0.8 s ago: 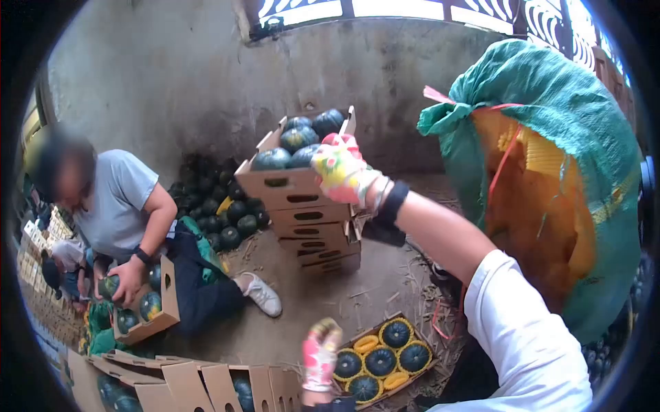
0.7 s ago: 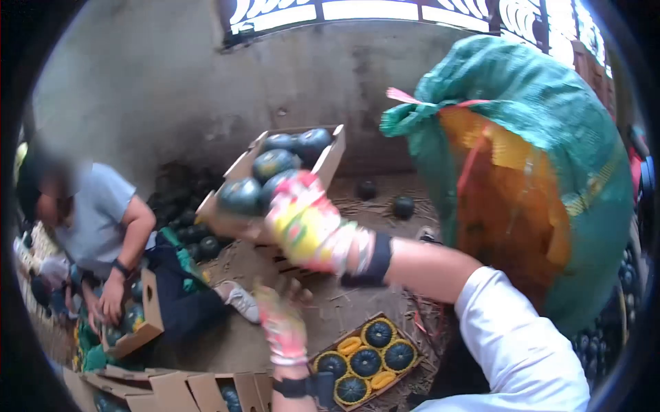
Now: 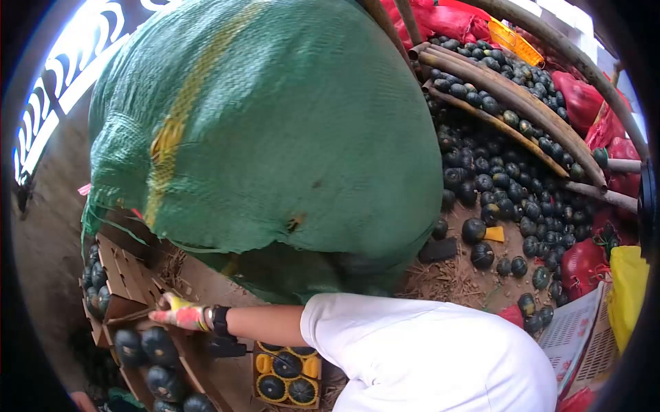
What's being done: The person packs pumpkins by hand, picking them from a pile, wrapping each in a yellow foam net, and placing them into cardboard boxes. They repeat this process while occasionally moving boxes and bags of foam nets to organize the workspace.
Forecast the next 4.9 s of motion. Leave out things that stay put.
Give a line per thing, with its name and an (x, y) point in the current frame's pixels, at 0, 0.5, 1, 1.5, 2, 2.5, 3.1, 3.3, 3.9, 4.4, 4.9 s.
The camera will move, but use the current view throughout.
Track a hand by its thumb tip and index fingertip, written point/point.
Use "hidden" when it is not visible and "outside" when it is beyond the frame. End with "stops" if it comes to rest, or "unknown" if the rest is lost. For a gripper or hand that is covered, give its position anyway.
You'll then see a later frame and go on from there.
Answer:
cardboard box of pumpkins: (165, 371) (283, 368) (268, 388) stops
bunch of yellow foam nets: hidden hidden hidden (257, 264) (260, 286) (281, 331) (272, 361) stops
yellow foam net: hidden hidden hidden hidden hidden (313, 385) (335, 408) (302, 388) outside (274, 408) (282, 397)
dark green pumpkin: (165, 383) (272, 373) (275, 373) (278, 373) (278, 373) (278, 373) (278, 373) (278, 373) (278, 373) (296, 391) (310, 388)
dark green pumpkin: (159, 344) (293, 351) stops
left hand: (215, 377)/(209, 367) (279, 361)/(270, 354) (284, 372)/(276, 370) (259, 399)/(249, 399) (289, 376)/(268, 370) (299, 402)/(280, 393) (311, 396)/(303, 392) (315, 404)/(307, 395) outside (292, 401)/(271, 398) (305, 410)/(284, 400)
right hand: (152, 317)/(161, 304) (294, 344)/(292, 337) outside/(259, 411) (279, 247)/(265, 230) (262, 252)/(244, 229) (284, 388)/(268, 378) (324, 397)/(324, 391) (283, 369)/(282, 372) (287, 378)/(266, 386) (278, 401)/(272, 397) (288, 380)/(282, 382)

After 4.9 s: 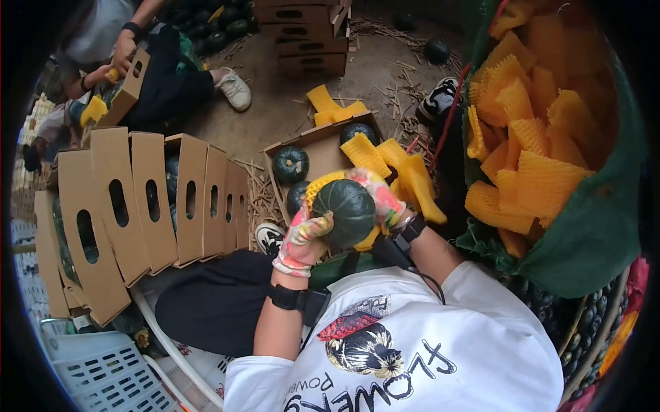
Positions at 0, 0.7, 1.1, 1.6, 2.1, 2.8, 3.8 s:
bunch of yellow foam nets: (394, 170) (408, 168) (398, 156) (418, 171) stops
yellow foam net: (326, 185) (330, 167) (345, 157) (337, 159) stops
dark green pumpkin: (343, 212) (318, 172) (338, 161) (332, 163) stops
yellow foam net: (365, 156) (360, 162) (386, 156) (345, 255) (341, 206) (312, 186) (385, 173)
dark green pumpkin: (371, 173) (371, 173) (371, 173) (371, 173) (371, 173) (336, 202) (376, 164)
left hand: (323, 220)/(318, 188) (340, 190)/(320, 151) (353, 177)/(335, 147) (350, 239)/(350, 223) (338, 208)/(341, 193) (332, 211)/(328, 182) (391, 174)/(378, 148)
right hand: (351, 184)/(344, 177) (349, 157)/(351, 133) (396, 138)/(394, 121) (360, 243)/(353, 241) (351, 201)/(349, 191) (355, 171)/(348, 165) (402, 138)/(395, 138)

